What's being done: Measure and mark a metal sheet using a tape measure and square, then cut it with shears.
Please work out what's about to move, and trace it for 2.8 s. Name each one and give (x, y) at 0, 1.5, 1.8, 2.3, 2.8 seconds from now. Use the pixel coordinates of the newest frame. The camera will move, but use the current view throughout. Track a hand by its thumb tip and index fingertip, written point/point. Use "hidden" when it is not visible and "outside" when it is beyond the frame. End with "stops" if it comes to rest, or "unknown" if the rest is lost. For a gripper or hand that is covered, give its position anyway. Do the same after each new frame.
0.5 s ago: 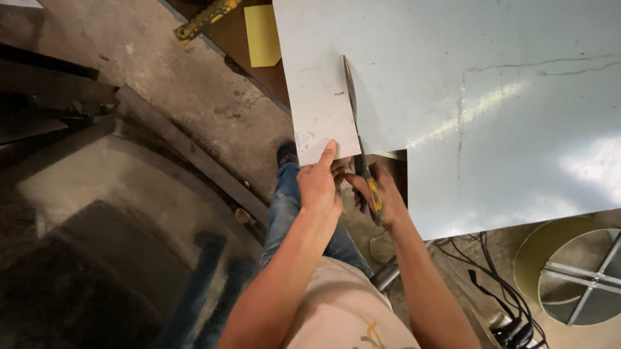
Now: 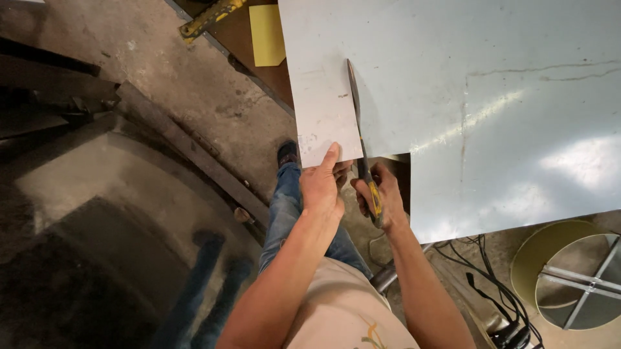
metal shears with yellow and black handles: (363, 149) (234, 168) (211, 141) (229, 108) (235, 103)
left hand: (333, 148)/(338, 154) (283, 54)/(285, 67) (290, 65)/(289, 76) (299, 85)/(297, 90) (300, 85)/(298, 87)
right hand: (353, 180)/(363, 180) (193, 191)/(226, 189) (171, 144)/(196, 150) (187, 94)/(193, 102) (196, 89)/(200, 97)

